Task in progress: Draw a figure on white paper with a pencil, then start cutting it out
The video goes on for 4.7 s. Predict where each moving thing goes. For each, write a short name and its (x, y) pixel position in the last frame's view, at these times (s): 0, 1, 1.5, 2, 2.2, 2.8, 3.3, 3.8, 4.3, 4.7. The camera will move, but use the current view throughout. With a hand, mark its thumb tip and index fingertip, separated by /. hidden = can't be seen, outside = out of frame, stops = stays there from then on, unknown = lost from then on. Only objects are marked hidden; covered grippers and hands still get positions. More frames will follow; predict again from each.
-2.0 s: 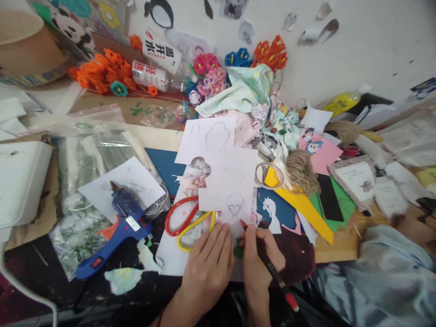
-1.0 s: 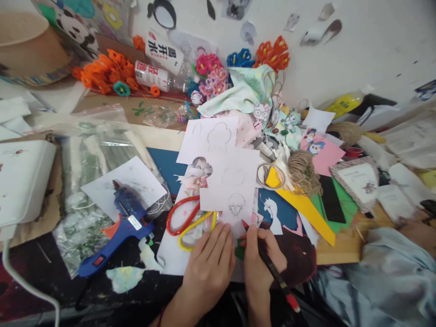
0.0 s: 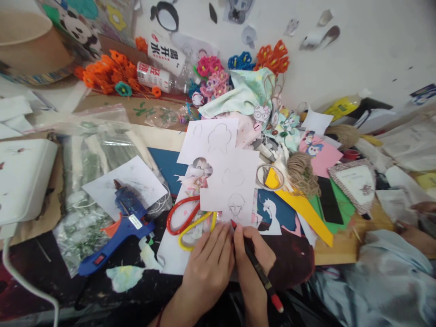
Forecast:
black and red pencil: (255, 263) (266, 264) (267, 264) (267, 265) (263, 265) (266, 266) (267, 266) (261, 267) (263, 268) (266, 268)
right hand: (240, 226)/(236, 240) (249, 225)/(245, 238) (250, 225)/(246, 237) (251, 225)/(246, 237) (248, 226)/(243, 239) (249, 227)/(244, 239) (249, 228)/(244, 242) (243, 228)/(239, 242) (243, 229)/(240, 244) (246, 229)/(243, 245)

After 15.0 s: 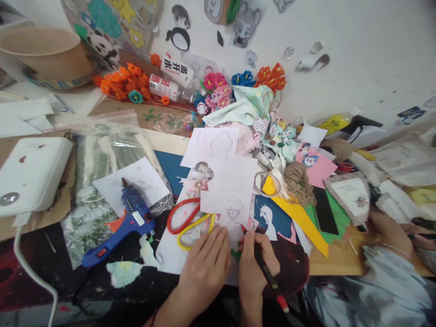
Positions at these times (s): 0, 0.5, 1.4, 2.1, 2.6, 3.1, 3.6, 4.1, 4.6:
black and red pencil: (264, 267) (262, 271) (255, 267) (261, 267) (261, 268) (261, 267) (262, 270) (307, 292) (268, 240)
left hand: (227, 250)/(231, 236) (227, 251)/(231, 237) (227, 251)/(231, 236) (227, 250)/(231, 236) (227, 251)/(231, 237) (227, 251)/(231, 237) (228, 252)/(231, 238) (230, 254)/(234, 247) (227, 258)/(234, 247)
right hand: (250, 229)/(244, 241) (250, 230)/(243, 242) (241, 231)/(236, 246) (247, 231)/(241, 244) (245, 230)/(241, 244) (244, 233)/(239, 243) (247, 233)/(246, 246) (290, 263)/(289, 249) (255, 224)/(256, 240)

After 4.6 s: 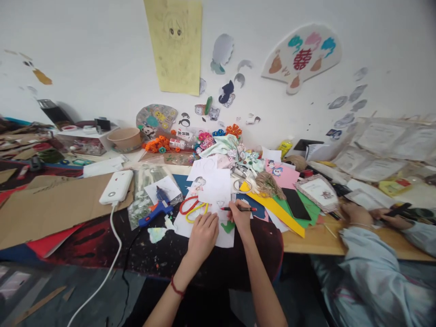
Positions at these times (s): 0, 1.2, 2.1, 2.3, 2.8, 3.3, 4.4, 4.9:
black and red pencil: (239, 209) (239, 211) (240, 211) (238, 212) (243, 212) (231, 221) (227, 221) (227, 221)
right hand: (229, 199)/(233, 212) (227, 202)/(227, 203) (232, 205)/(237, 213) (231, 206)/(235, 214) (235, 201)/(236, 203) (225, 211)/(226, 222) (221, 211)/(224, 222) (221, 211)/(224, 223)

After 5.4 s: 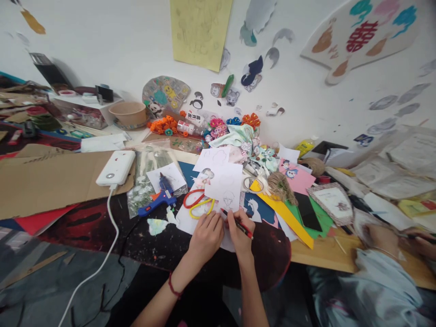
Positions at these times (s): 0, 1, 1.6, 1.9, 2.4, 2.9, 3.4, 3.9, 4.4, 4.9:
black and red pencil: (237, 223) (240, 224) (251, 226) (251, 227) (248, 226) (250, 227) (253, 229) (253, 229) (243, 234) (236, 227)
right hand: (229, 211)/(231, 223) (234, 211)/(233, 224) (244, 211)/(242, 224) (245, 211)/(242, 224) (241, 211)/(239, 224) (245, 211)/(242, 223) (245, 212)/(243, 225) (246, 212)/(244, 225) (238, 214)/(234, 224) (233, 209)/(229, 221)

